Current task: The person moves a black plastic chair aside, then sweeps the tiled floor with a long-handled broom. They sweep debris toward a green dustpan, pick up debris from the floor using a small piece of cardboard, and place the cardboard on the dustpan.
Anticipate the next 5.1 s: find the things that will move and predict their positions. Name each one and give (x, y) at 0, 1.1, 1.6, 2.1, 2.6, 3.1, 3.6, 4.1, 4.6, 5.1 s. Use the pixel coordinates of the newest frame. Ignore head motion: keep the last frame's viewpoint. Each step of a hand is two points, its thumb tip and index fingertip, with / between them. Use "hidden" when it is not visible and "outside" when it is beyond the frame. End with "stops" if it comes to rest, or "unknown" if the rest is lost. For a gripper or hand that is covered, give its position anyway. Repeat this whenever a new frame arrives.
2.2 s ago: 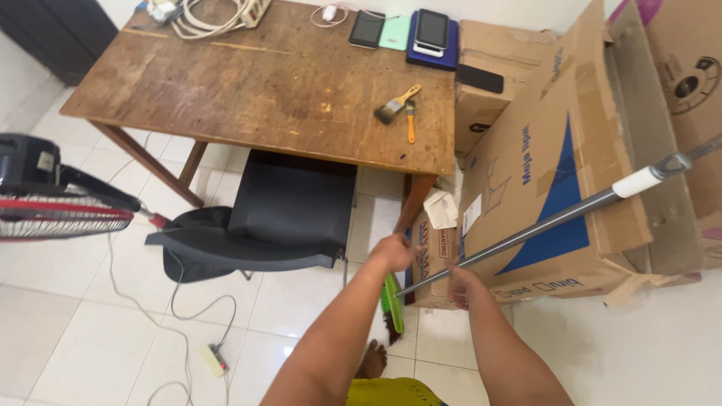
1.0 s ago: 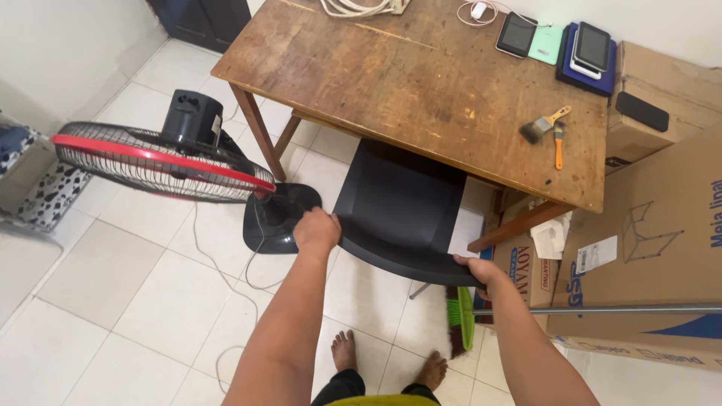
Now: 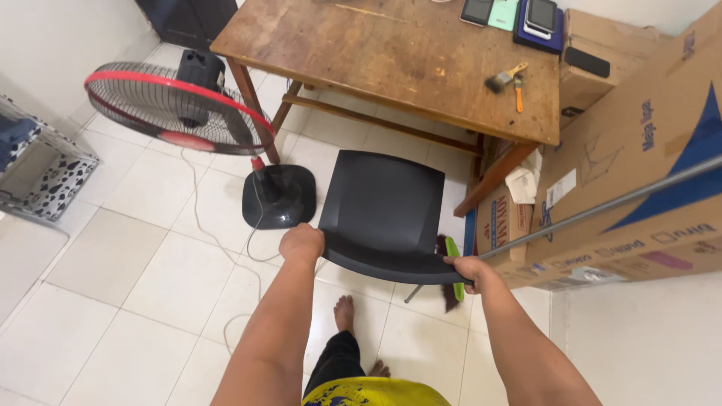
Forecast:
black plastic chair: (381, 228) (387, 310) (399, 334) (401, 335) (409, 344) (408, 354) (424, 330) stops
long-handled green broom: (570, 222) (570, 222) (570, 222) (570, 222) (570, 222) (570, 222) (570, 222) (606, 190) (588, 200) (531, 166)
left hand: (315, 229)/(308, 234) (314, 362)/(294, 339) outside/(315, 390) (340, 396)/(319, 381) (298, 336)/(293, 318) (301, 306)/(298, 293) (411, 226)/(405, 234) (484, 199)/(478, 199) (443, 181)/(436, 183) (459, 156)/(449, 173)
right hand: (444, 257)/(452, 269) (463, 387)/(474, 405) outside (475, 401)/(506, 394) (388, 371)/(417, 378) (369, 366)/(394, 379) (434, 285)/(439, 300) (614, 193)/(621, 213) (638, 186)/(648, 203) (520, 176)/(516, 180)

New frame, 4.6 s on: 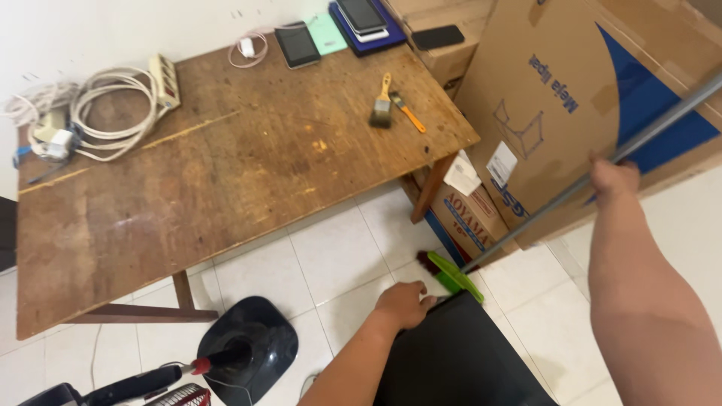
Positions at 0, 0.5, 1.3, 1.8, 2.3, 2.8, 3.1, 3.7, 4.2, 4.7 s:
long-handled green broom: (564, 197) (503, 213) (390, 378) (356, 365) (346, 402) (344, 360) (344, 295) (344, 259) (328, 318) outside
left hand: (433, 298)/(421, 293) (428, 261)/(426, 273) outside outside outside outside (345, 352)/(346, 364) (354, 306)/(353, 308) (317, 400)/outside outside
right hand: (592, 152)/(607, 158) (487, 216)/(485, 221) (387, 364)/(385, 353) (359, 377)/(368, 351) outside outside outside (362, 294)/(360, 287) (324, 354)/(334, 363) outside

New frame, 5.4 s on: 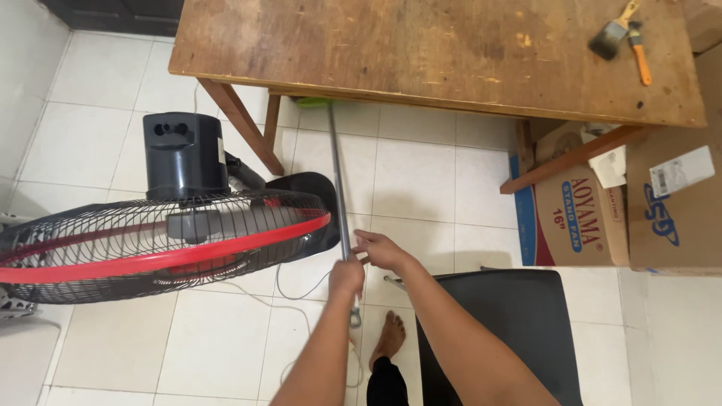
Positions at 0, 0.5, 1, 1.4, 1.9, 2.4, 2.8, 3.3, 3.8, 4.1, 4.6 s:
long-handled green broom: (341, 203) (344, 196) (355, 258) (343, 299) (493, 254) (523, 251) (504, 219) (495, 172) (425, 138) (515, 164) (588, 207)
left hand: (352, 253)/(359, 271) (364, 253)/(364, 261) (344, 367)/(340, 362) outside (510, 290)/(509, 262) (535, 288)/(545, 261) (524, 261)/(525, 240) (487, 204)/(486, 200) (419, 148)/(413, 153) (503, 184)/(499, 189) (564, 235)/(555, 230)
right hand: (358, 241)/(356, 230) (352, 221)/(356, 213) (341, 315)/(355, 297) (325, 354)/(340, 344) (678, 316)/(534, 262) outside/(654, 339) (689, 290)/(636, 303) (709, 248)/(648, 257) (506, 151)/(493, 148) (657, 140)/(628, 143) outside

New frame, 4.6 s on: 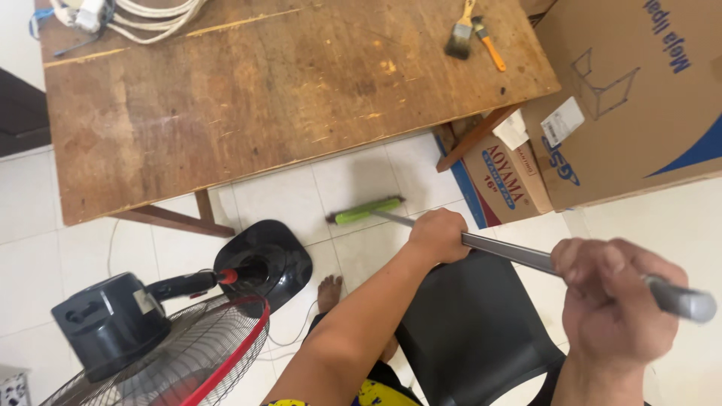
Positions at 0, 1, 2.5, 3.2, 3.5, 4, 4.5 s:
long-handled green broom: (463, 239) (458, 224) (454, 261) (463, 261) (458, 259) (467, 308) (475, 320)
left hand: (466, 248)/(459, 244) (461, 227)/(454, 226) (463, 253)/(449, 249) (476, 257)/(466, 246) (466, 261)/(451, 254) (464, 295)/(447, 297) (474, 303)/(454, 302)
right hand: (617, 276)/(592, 297) (514, 212)/(495, 227) (544, 216)/(515, 241) (542, 252)/(513, 260) (530, 233)/(504, 253) (559, 304)/(523, 313) (580, 308)/(543, 322)

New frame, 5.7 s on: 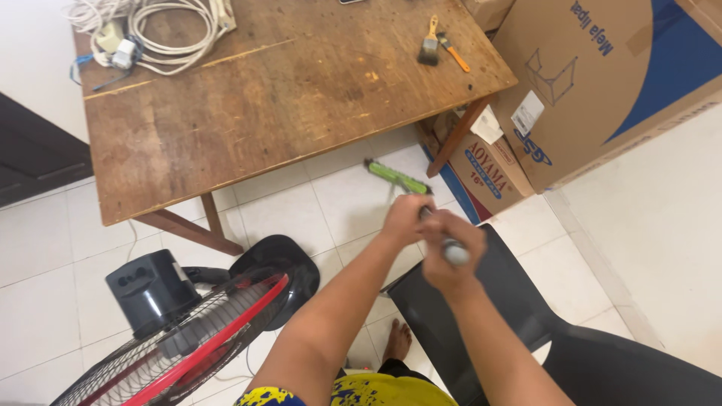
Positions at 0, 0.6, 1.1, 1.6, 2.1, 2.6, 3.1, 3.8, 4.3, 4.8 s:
long-handled green broom: (422, 211) (413, 226) (405, 264) (372, 268) (389, 322) outside outside (384, 358) outside outside
left hand: (433, 222)/(431, 211) (429, 233)/(419, 233) (423, 267)/(411, 266) (405, 264)/(390, 262) (418, 315)/(399, 322) (464, 385)/(449, 399) (453, 364)/(433, 369) (393, 347)/(386, 335) outside (391, 397)/(393, 379)
right hand: (428, 218)/(430, 225) (421, 204)/(417, 227) (411, 225)/(407, 252) (401, 283)/(401, 296) (414, 399)/(414, 394) outside outside (407, 405)/outside outside outside

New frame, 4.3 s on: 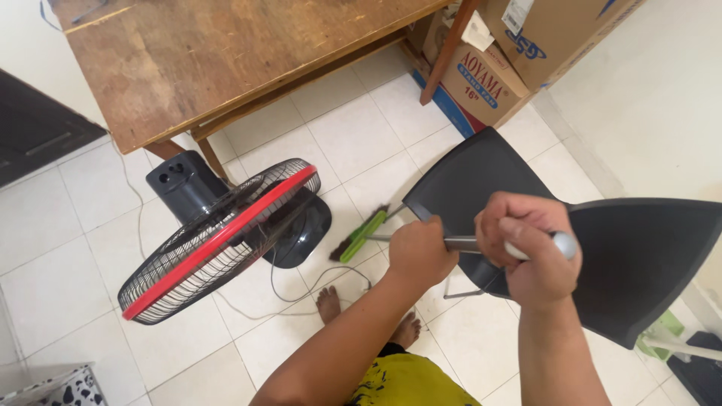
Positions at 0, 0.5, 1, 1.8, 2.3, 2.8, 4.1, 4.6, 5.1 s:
long-handled green broom: (446, 242) (427, 219) (401, 191) (383, 198) (400, 225) (399, 217) (442, 279) (464, 300) (469, 308)
left hand: (449, 246)/(435, 241) (440, 224)/(439, 212) (411, 190)/(410, 186) (390, 198)/(391, 196) (418, 240)/(405, 249) (419, 225)/(408, 224) (456, 276)/(431, 283) (479, 278)/(465, 298) (500, 296)/(475, 313)
right hand: (511, 233)/(498, 246) (528, 235)/(471, 243) (391, 232)/(389, 230) (391, 242)/(388, 242) (409, 299)/(399, 287) (442, 287)/(422, 275) (554, 365)/(531, 363) (545, 394)/(527, 383) (512, 397)/(530, 396)

